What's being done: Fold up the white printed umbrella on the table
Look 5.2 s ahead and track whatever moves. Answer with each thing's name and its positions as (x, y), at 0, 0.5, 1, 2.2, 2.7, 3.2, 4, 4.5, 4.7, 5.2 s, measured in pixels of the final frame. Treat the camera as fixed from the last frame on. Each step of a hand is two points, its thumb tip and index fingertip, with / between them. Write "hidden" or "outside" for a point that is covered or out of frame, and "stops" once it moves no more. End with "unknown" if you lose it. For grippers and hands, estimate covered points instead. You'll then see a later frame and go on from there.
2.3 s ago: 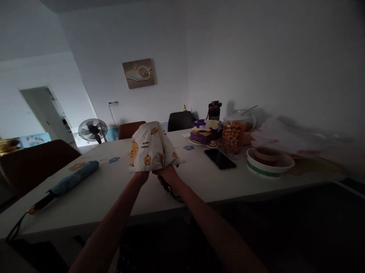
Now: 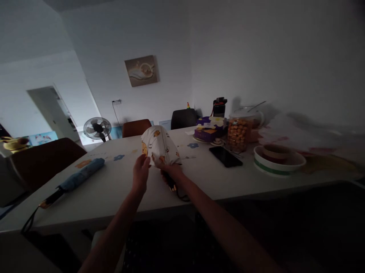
white printed umbrella: (160, 151) (155, 150) (162, 145) (171, 152) (172, 153) (168, 150) (163, 153) stops
left hand: (143, 161)/(140, 158) (143, 132)/(146, 136) unknown
right hand: (158, 165)/(162, 171) (150, 169)/(156, 171) (158, 161)/(162, 164) (162, 164)/(164, 166) unknown

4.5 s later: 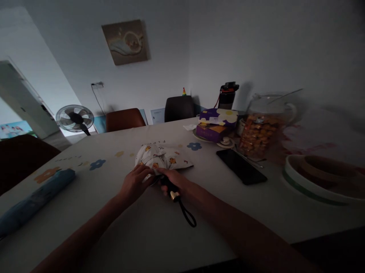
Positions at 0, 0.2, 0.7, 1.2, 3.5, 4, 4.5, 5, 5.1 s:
white printed umbrella: (159, 162) (159, 162) (158, 162) (157, 164) (167, 166) (167, 163) (160, 162) (157, 164) (156, 165)
left hand: (153, 176)/(154, 173) (155, 176)/(156, 172) (152, 179)/(156, 178) (125, 163)/(117, 155) (176, 151)/(180, 148) (172, 142)/(176, 140) (124, 156)/(127, 155) (121, 182)/(124, 185) (123, 187)/(122, 191)
right hand: (158, 168)/(159, 177) (157, 166)/(157, 176) (156, 168)/(158, 180) (155, 179)/(160, 182) (153, 183)/(158, 188) (153, 183)/(158, 186) (154, 178)/(160, 183) (156, 169)/(160, 180) (155, 176)/(160, 181)

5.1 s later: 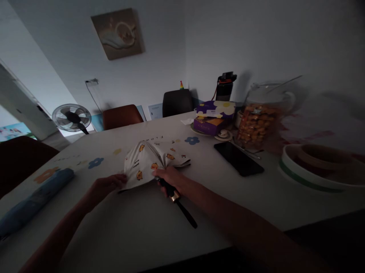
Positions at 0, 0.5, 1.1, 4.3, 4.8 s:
white printed umbrella: (153, 161) (154, 163) (160, 154) (166, 157) (158, 156)
left hand: (121, 184)/(121, 188) (140, 150)/(140, 141) (158, 146)/(157, 150) (161, 136)/(166, 134) (129, 172)/(127, 169)
right hand: (152, 171)/(158, 177) (151, 184)/(157, 188) (157, 176)/(159, 178) unknown

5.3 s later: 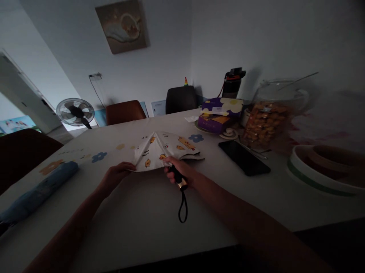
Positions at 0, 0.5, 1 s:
left hand: (131, 172)/(134, 171) (141, 145)/(143, 139) (162, 141)/(161, 147)
right hand: (163, 160)/(165, 164) (159, 164)/(161, 168) (159, 160)/(163, 171)

